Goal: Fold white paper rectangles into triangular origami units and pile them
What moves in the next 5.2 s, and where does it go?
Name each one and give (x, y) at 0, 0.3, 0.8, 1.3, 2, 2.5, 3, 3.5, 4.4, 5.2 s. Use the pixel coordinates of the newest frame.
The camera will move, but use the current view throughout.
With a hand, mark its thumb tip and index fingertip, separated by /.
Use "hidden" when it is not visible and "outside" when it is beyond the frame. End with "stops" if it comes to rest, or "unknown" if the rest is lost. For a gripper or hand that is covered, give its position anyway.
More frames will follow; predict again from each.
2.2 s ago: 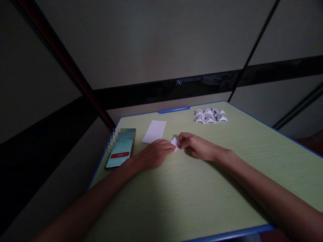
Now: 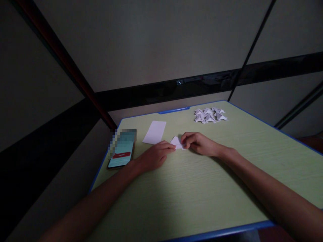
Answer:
folded white paper origami unit: (177, 143) (178, 142) (176, 142) (176, 143) (179, 150) stops
left hand: (164, 154)/(177, 152) (164, 155)/(180, 152) (164, 154)/(180, 152) (168, 156)/(180, 152) (169, 155)/(180, 152) (174, 160)/(183, 152) (171, 158)/(181, 154) (170, 165)/(178, 162) (167, 162)/(177, 163) (169, 161)/(174, 164)
right hand: (191, 146)/(187, 153) (190, 143)/(182, 148) (188, 145)/(184, 153) (187, 145)/(180, 146) (186, 143)/(176, 145) (185, 156)/(182, 152) (190, 152)/(183, 156) (185, 149)/(184, 153) (182, 147)/(182, 150) (184, 147)/(182, 149)

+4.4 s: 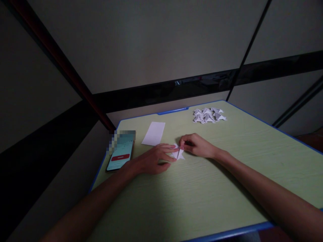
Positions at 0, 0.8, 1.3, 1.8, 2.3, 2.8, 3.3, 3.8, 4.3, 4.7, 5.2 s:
left hand: (167, 164)/(177, 164) (169, 163)/(174, 165) (170, 163)/(180, 155) (171, 162)/(183, 159) (170, 165)/(177, 165) (171, 168)/(174, 166) (176, 173)/(183, 155) (177, 174)/(185, 156) (177, 172)/(185, 156) (176, 172)/(184, 157) (176, 171)/(182, 153)
right hand: (182, 148)/(182, 151) (184, 148)/(182, 150) (184, 148)/(182, 150) (183, 146)/(183, 150) (184, 147)/(182, 150) (186, 147)/(182, 150) (183, 146)/(183, 149) (182, 146)/(186, 145) (186, 147)/(190, 148) (184, 148)/(191, 150) (183, 151)/(189, 154)

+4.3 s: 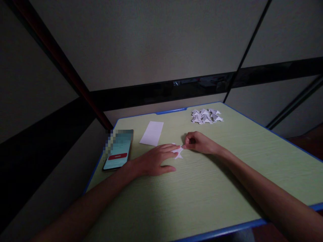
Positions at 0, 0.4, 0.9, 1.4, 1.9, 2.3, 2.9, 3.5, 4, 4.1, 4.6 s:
left hand: (174, 171)/(182, 156) (174, 171)/(181, 156) (174, 171)/(180, 153) (173, 171)/(179, 153) (174, 172)/(179, 153) (176, 173)/(180, 153) (179, 182)/(185, 161) (182, 173)/(186, 160) (176, 172)/(183, 158) stops
right hand: (183, 147)/(188, 147) (182, 148)/(189, 149) (180, 151)/(186, 154) (177, 153)/(185, 156) (174, 164)/(186, 158) (178, 161)/(185, 156) (183, 140)/(185, 142) (181, 149)/(181, 144) (181, 147)/(181, 144) stops

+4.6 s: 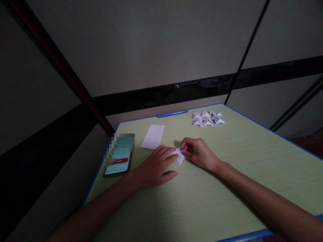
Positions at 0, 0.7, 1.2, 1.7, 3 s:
left hand: (176, 176)/(181, 158) (175, 176)/(180, 157) (175, 175)/(179, 157) (178, 184)/(182, 158) (177, 178)/(182, 158)
right hand: (184, 152)/(182, 151) (184, 151)/(184, 153) (184, 153)/(185, 157) (186, 155)/(183, 158) (187, 156)/(187, 161)

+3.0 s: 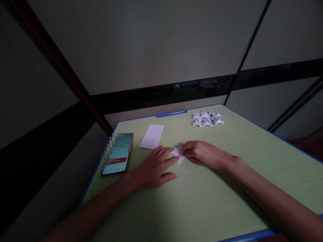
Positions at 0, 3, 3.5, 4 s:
left hand: (175, 178)/(181, 159) (174, 176)/(178, 153) stops

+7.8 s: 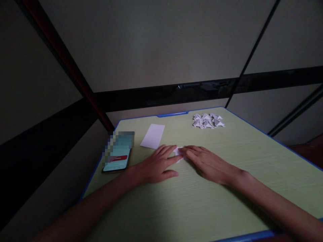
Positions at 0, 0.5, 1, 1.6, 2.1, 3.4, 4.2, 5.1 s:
folded white paper origami unit: (179, 153) (178, 153) (180, 154) (180, 153) (177, 153) (178, 153) (221, 125) (224, 127)
right hand: (192, 160)/(181, 155) (186, 157)/(178, 152) (200, 166)/(187, 161) (181, 151)/(186, 151) (178, 160)/(181, 154) (178, 156)/(184, 149) (226, 126)/(227, 125) (190, 145)/(192, 150)

